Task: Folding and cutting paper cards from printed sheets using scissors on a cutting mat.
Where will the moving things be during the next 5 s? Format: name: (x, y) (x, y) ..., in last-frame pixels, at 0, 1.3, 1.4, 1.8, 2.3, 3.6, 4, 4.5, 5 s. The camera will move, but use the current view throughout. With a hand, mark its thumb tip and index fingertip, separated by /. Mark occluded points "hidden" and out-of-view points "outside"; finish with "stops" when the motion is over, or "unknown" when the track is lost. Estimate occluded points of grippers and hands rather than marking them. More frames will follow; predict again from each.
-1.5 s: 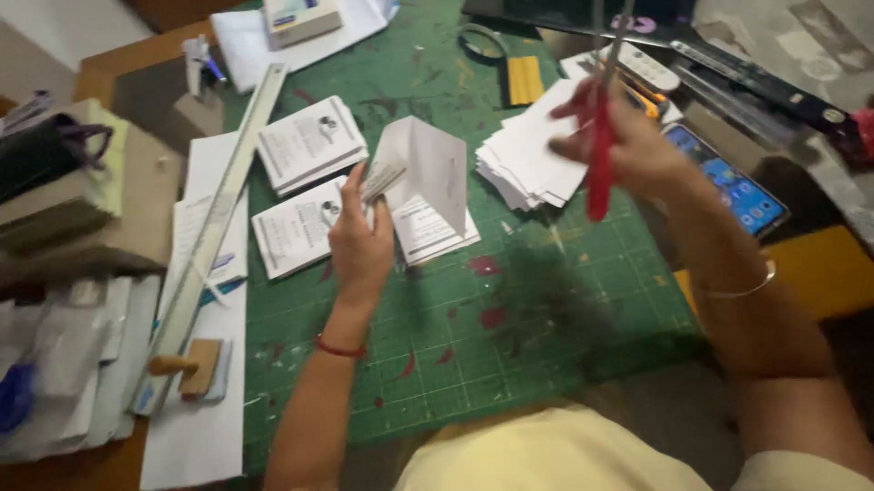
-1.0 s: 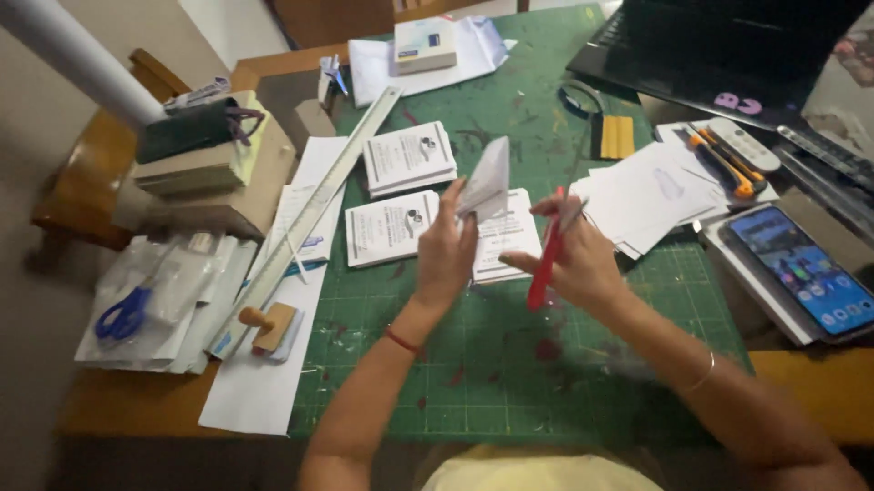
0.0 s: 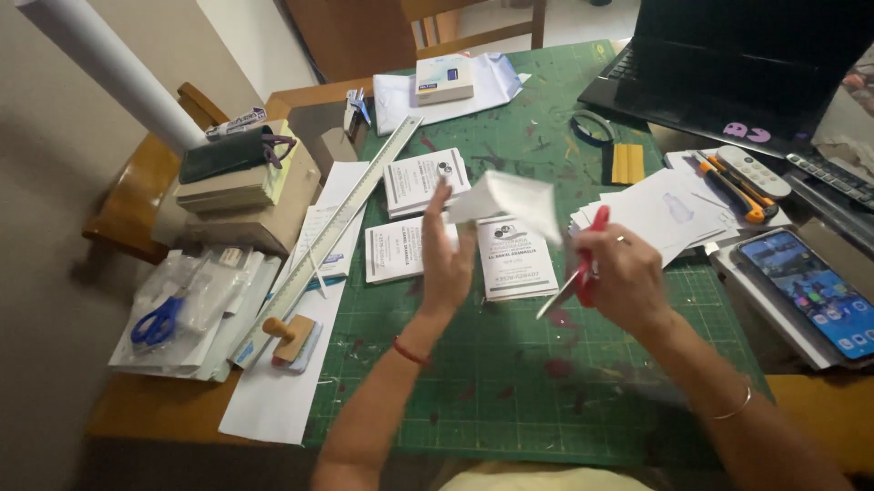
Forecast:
red-handled scissors: (584, 267) (617, 280) (594, 282) (562, 285) stops
folded printed paper sheet: (508, 202) (488, 220) (494, 225) (507, 237) (506, 241) (500, 235) (490, 262) (516, 253) (492, 272)
left hand: (472, 224)/(451, 185) (455, 224)/(456, 198) (461, 229)/(463, 202) (471, 239)/(477, 205) (474, 240)/(479, 208) (469, 227)/(465, 201) (477, 234)/(486, 240) (488, 243)/(496, 251) (491, 240)/(497, 251)
right hand: (576, 264)/(573, 248) (620, 308)/(600, 295) (593, 315)/(588, 307) (556, 314)/(560, 306) (553, 314)/(558, 307) (563, 303)/(566, 303) (557, 305)/(561, 305) (548, 305)/(549, 302) (551, 301)/(558, 305)

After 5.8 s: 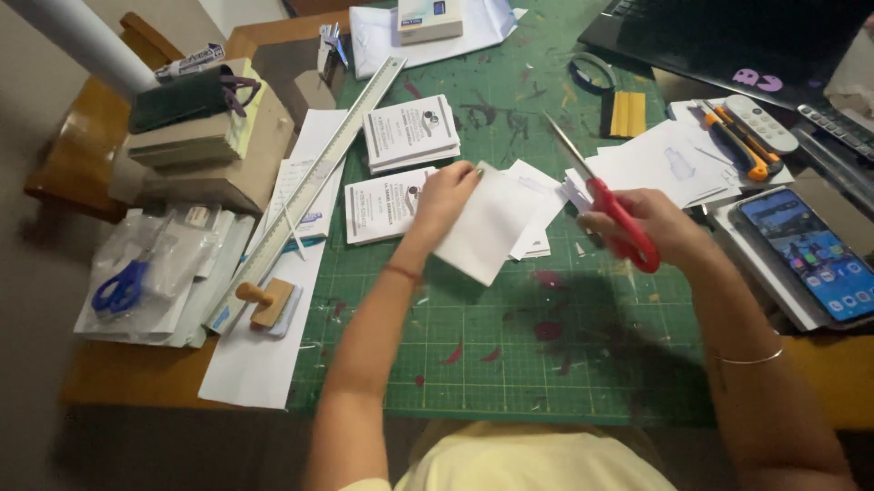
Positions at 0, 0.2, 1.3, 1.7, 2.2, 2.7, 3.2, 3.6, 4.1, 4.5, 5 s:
red-handled scissors: (601, 194) (610, 217) (603, 230) (838, 124) (800, 125) (701, 139) (636, 164) (619, 172) (609, 177) (619, 168) (618, 169)
folded printed paper sheet: (492, 222) (523, 213) (559, 188) (703, 151) (692, 163) (677, 157) stops
folded printed paper sheet: (522, 243) (522, 243) (522, 243) (522, 243) (522, 243) (522, 243) (522, 243) (508, 214) stops
left hand: (476, 172)/(481, 175) (505, 162)/(494, 176) (492, 183)/(502, 164) (615, 140)/(626, 124) (639, 147)/(639, 118) (531, 239)/(532, 181) (511, 247)/(512, 198) (509, 231)/(517, 194) (510, 212)/(515, 188) (607, 391)/(704, 338) (540, 271)/(544, 221)
right hand: (590, 218)/(595, 230) (604, 240)/(611, 253) (603, 250)/(614, 266) (802, 141)/(751, 166) (754, 135)/(739, 153) (670, 157)/(667, 166) (613, 188)/(615, 191) (598, 196)/(602, 201) (593, 204)/(595, 206) (598, 192)/(598, 195) (596, 194)/(600, 200)

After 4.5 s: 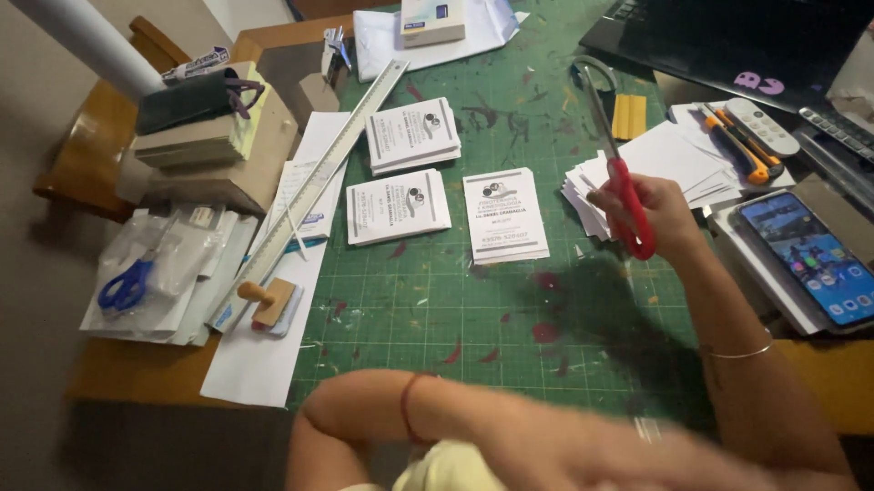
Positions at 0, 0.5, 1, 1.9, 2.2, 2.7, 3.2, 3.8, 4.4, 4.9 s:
red-handled scissors: (619, 172) (618, 173) (610, 173) (621, 170) (626, 192) (624, 204) (590, 217) (659, 185) (662, 171) (565, 245)
folded printed paper sheet: (505, 214) (505, 214) (506, 215) (538, 180) (555, 174) (538, 192) (525, 224) (521, 231) (495, 188) (491, 196)
left hand: (599, 393)/(696, 342) (540, 274)/(544, 224) (507, 245)/(508, 202) (477, 182)/(496, 170) (441, 160)/(465, 142) (471, 199)/(498, 168) (498, 212)/(514, 164) (505, 213)/(508, 189) (453, 183)/(468, 164) (454, 185)/(468, 158)
right hand: (598, 195)/(598, 198) (596, 198)/(600, 203) (595, 197)/(594, 200) (580, 195)/(605, 164) (587, 205)/(605, 168) (598, 200)/(608, 179) (564, 236)/(565, 209) (667, 169)/(636, 173) (619, 187)/(630, 180) (553, 278)/(561, 265)

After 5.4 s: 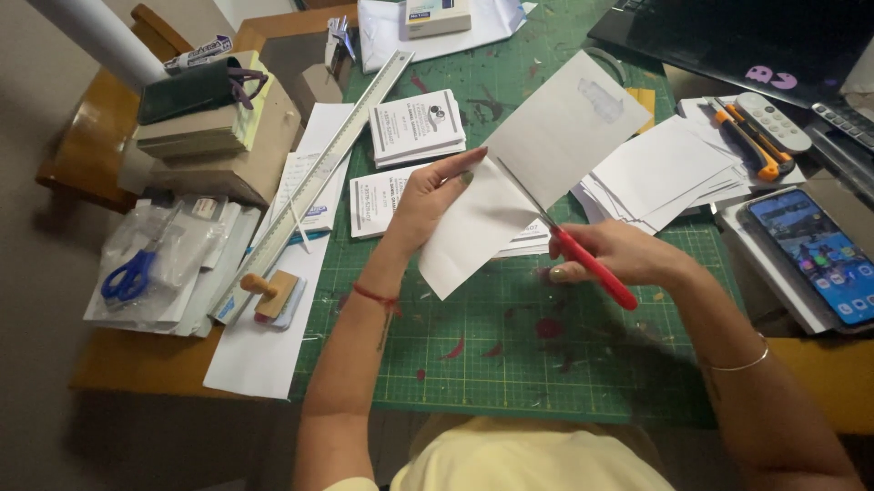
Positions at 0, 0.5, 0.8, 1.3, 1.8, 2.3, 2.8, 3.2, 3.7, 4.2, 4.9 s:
red-handled scissors: (565, 240) (565, 237) (565, 236) (565, 233) (565, 230) (566, 227) (561, 230) (565, 235) (565, 234) (549, 235) (649, 181)
folded printed paper sheet: (516, 184) (513, 187) (514, 187) (512, 184) (513, 182) (512, 181) (497, 213) (519, 206) (512, 211) (499, 236) (538, 195)
left hand: (470, 179)/(481, 149) (472, 181)/(484, 150) (472, 180)/(484, 149) (472, 179)/(484, 148) (471, 179)/(483, 147) (470, 174)/(477, 140) (488, 183)/(495, 192) (494, 187)/(500, 197) (495, 186)/(497, 199) (479, 223)/(491, 213) (529, 155)/(528, 160)
right hand: (551, 269)/(558, 264) (552, 266)/(559, 259) (553, 265)/(559, 258) (555, 262)/(562, 259) (557, 257)/(566, 260) (562, 254)/(567, 258) (556, 256)/(559, 259) (551, 256)/(553, 259) (554, 254)/(557, 260) (550, 259)/(557, 266) (639, 210)/(635, 212)

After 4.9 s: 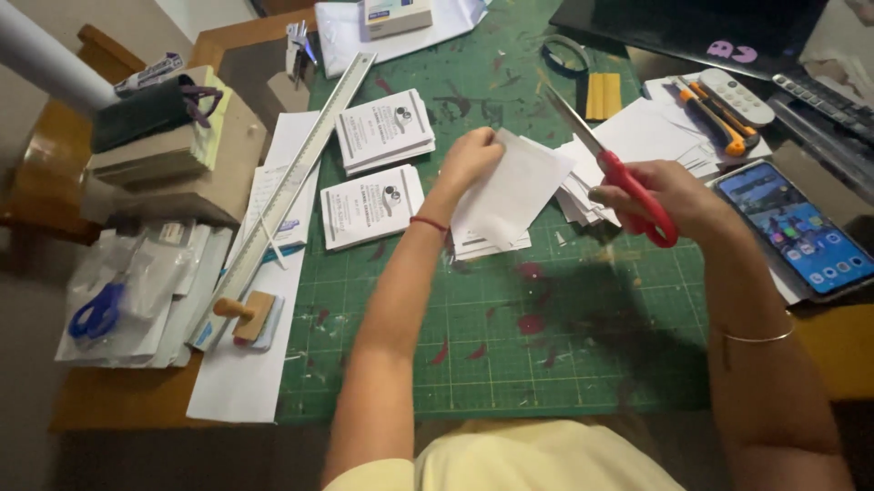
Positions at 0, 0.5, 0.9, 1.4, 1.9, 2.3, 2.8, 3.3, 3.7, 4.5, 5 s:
red-handled scissors: (610, 165) (691, 120) (824, 83) (682, 159) (667, 156) (688, 142) (712, 111) (681, 114) (666, 118) (728, 133) (677, 141)
folded printed paper sheet: (508, 187) (558, 128) (661, 130) (666, 126) (658, 130) (679, 129) (792, 73) (748, 89) (676, 117) (714, 124) (655, 136)
pile of white cut papers: (625, 154) (625, 154) (625, 154) (625, 154) (614, 167) (624, 167) (640, 154) (635, 152) (618, 155) (662, 153) (637, 153)
left hand: (494, 148)/(495, 152) (500, 104)/(513, 86) (611, 98)/(625, 78) (598, 111)/(589, 111) (602, 122)/(601, 119) (624, 122)/(619, 115) (569, 149)/(537, 147) (577, 159)/(546, 159) (579, 156)/(548, 166) (631, 127)/(610, 95) (633, 115)/(624, 96)
right hand: (602, 195)/(601, 196) (661, 133)/(658, 144) (780, 80)/(749, 110) (646, 179)/(662, 175) (629, 179)/(640, 189) (648, 167)/(669, 166) (682, 129)/(714, 101) (654, 139)/(686, 101) (634, 145)/(668, 115) (689, 142)/(710, 140) (638, 161)/(659, 160)

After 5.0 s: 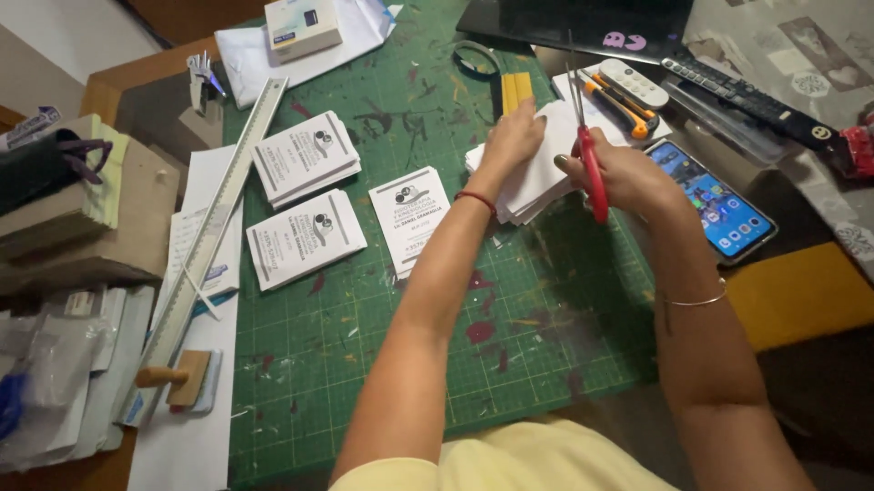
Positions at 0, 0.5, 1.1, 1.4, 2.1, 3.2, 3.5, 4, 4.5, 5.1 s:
red-handled scissors: (586, 142) (539, 199) (551, 183) (537, 159) (507, 177) (496, 190) (489, 198) (490, 231) (516, 216) (532, 177)
folded printed paper sheet: (544, 161) (519, 173) (461, 222) stops
folded printed paper sheet: (412, 218) (412, 218) (412, 218) (412, 218) (412, 218) (420, 208) (418, 195) (414, 228) (413, 266) (406, 244)
pile of white cut papers: (541, 169) (520, 179) (467, 228) stops
left hand: (547, 118)/(537, 100) (492, 138)/(499, 119) (464, 136)/(473, 112) (435, 200)/(470, 186) (528, 434)/(581, 389) (409, 202)/(400, 177) (371, 197)/(372, 182) (343, 238)/(333, 179) (392, 254)/(392, 220) (349, 253)/(374, 228)
right hand: (554, 166)/(574, 161) (538, 234)/(530, 224) (549, 224)/(526, 211) (523, 195)/(514, 186) (484, 210)/(480, 197) (467, 218)/(468, 189) (458, 228)/(470, 177) (476, 253)/(464, 221) (483, 232)/(484, 215) (503, 199)/(507, 173)

